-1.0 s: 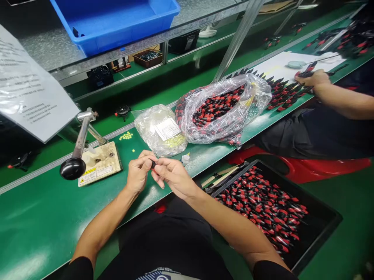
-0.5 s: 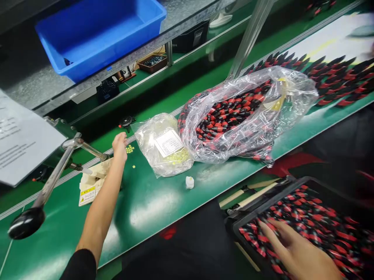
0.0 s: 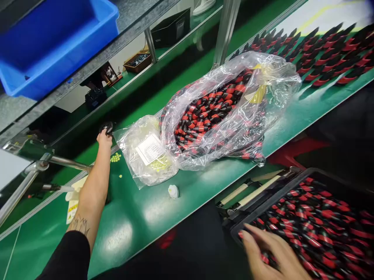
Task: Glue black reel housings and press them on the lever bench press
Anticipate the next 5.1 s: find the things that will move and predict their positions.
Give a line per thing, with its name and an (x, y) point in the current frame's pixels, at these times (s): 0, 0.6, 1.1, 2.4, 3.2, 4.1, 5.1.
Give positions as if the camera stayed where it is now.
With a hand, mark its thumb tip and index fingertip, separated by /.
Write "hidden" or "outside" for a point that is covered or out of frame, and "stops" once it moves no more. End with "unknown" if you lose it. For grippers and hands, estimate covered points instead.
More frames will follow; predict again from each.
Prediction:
black reel housing with red knob: (106, 128) (91, 238) (98, 234) (103, 257) (103, 257) (103, 257) (107, 254)
white glue bottle with yellow tip: (173, 191) (174, 192) (130, 229) (81, 265) (84, 263) (86, 263) (91, 269)
left hand: (107, 128)/(104, 129) (81, 253)/(85, 246) (80, 238)/(84, 225) (78, 264)/(92, 248) (79, 264)/(92, 252) (80, 262)/(92, 253) (84, 264)/(95, 240)
right hand: (229, 224)/(231, 218) (165, 196)/(170, 191) (125, 237)/(134, 223) (77, 253)/(81, 244) (76, 252)/(85, 249) (80, 250)/(84, 246) (78, 257)/(90, 251)

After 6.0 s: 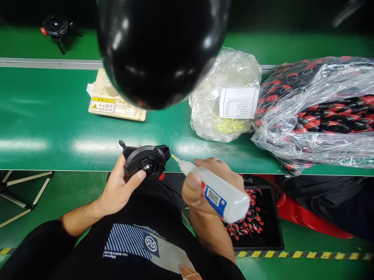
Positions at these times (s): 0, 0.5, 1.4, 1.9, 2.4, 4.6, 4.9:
black reel housing with red knob: (146, 163) (145, 162) (144, 160) (143, 146) (139, 142) (110, 81) (110, 81)
white glue bottle with yellow tip: (216, 191) (236, 185) (270, 173) (225, 151) stops
press lever with black ball knob: (163, 37) (163, 37) (163, 37) (163, 37) (163, 37) hidden (122, 116)
left hand: (144, 170)/(143, 149) (143, 169)/(142, 150) (139, 163)/(140, 148) (141, 144)/(142, 138) (135, 137)/(143, 132) (104, 76)/(111, 64) (104, 76)/(111, 64)

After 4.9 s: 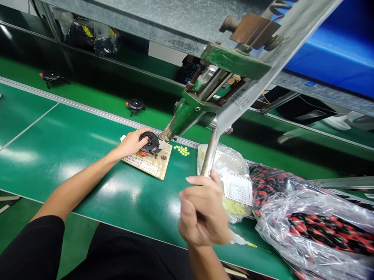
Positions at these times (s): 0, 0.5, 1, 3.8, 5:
black reel housing with red knob: (150, 142) (151, 142) hidden (237, 143) (237, 143)
black reel housing with red knob: (136, 105) (136, 105) hidden (86, 167) (179, 229)
white glue bottle with yellow tip: (237, 238) (237, 238) (237, 238) (230, 234) (235, 241)
press lever with black ball knob: (202, 208) (193, 208) (159, 169) stops
right hand: (186, 198)/(179, 202) (180, 197)/(180, 202) (198, 229)/(193, 225) (213, 228)/(224, 238) (244, 242)/(233, 235)

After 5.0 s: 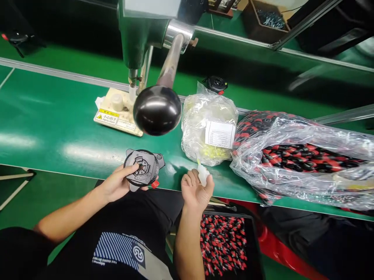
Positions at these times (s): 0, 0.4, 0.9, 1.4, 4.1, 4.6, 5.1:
black reel housing with red knob: (142, 168) (142, 173) (143, 178) (143, 179) (141, 176) stops
white glue bottle with yellow tip: (203, 174) (216, 174) (228, 208) (222, 203) (213, 211) (214, 212) (255, 219)
left hand: (141, 165)/(149, 164) (143, 171)/(146, 169) (142, 174)/(146, 172) (142, 174)/(146, 172) (144, 179)/(142, 173) stops
right hand: (210, 174)/(205, 172) (231, 168)/(211, 168) (201, 183)/(195, 179) (190, 180)/(186, 172) (182, 183)/(179, 177) (175, 179)/(170, 174) (175, 174)/(169, 171)

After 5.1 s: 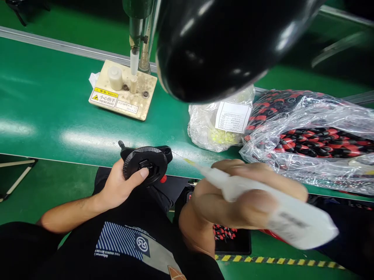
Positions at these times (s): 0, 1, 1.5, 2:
black reel housing with red knob: (146, 164) (144, 141) stops
white glue bottle with yellow tip: (275, 208) (212, 164) stops
left hand: (148, 167)/(147, 160) (143, 134)/(150, 134) (140, 131)/(149, 132) (143, 136)/(153, 134)
right hand: (185, 162)/(177, 158) (176, 106)/(175, 98) (168, 127)/(166, 128) (167, 131)/(170, 133)

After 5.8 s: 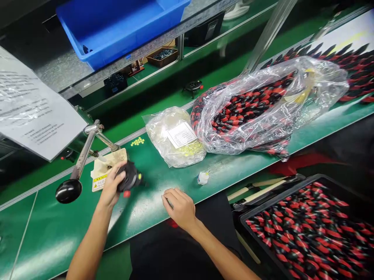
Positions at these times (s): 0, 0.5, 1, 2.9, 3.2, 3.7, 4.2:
black reel housing with red knob: (127, 177) (134, 123) stops
black reel housing with red knob: (68, 153) hidden hidden (98, 215) (124, 207) (129, 215) (130, 214)
white glue bottle with yellow tip: (203, 178) (203, 178) (203, 178) (189, 188) (172, 196) (182, 171) (179, 176)
small yellow bead: (140, 177) hidden hidden (140, 123) (140, 123) (140, 123) hidden
left hand: (127, 172)/(126, 163) (132, 116)/(127, 116) (133, 167)/(137, 161) (94, 210)/(100, 209) (122, 206)/(128, 203) (130, 214)/(136, 211) (130, 213)/(137, 210)
right hand: (165, 195)/(166, 201) (166, 196)/(168, 202) (166, 197)/(167, 203) (180, 194)/(181, 186) (171, 196)/(170, 191) (182, 164)/(175, 169) (174, 166)/(171, 173)

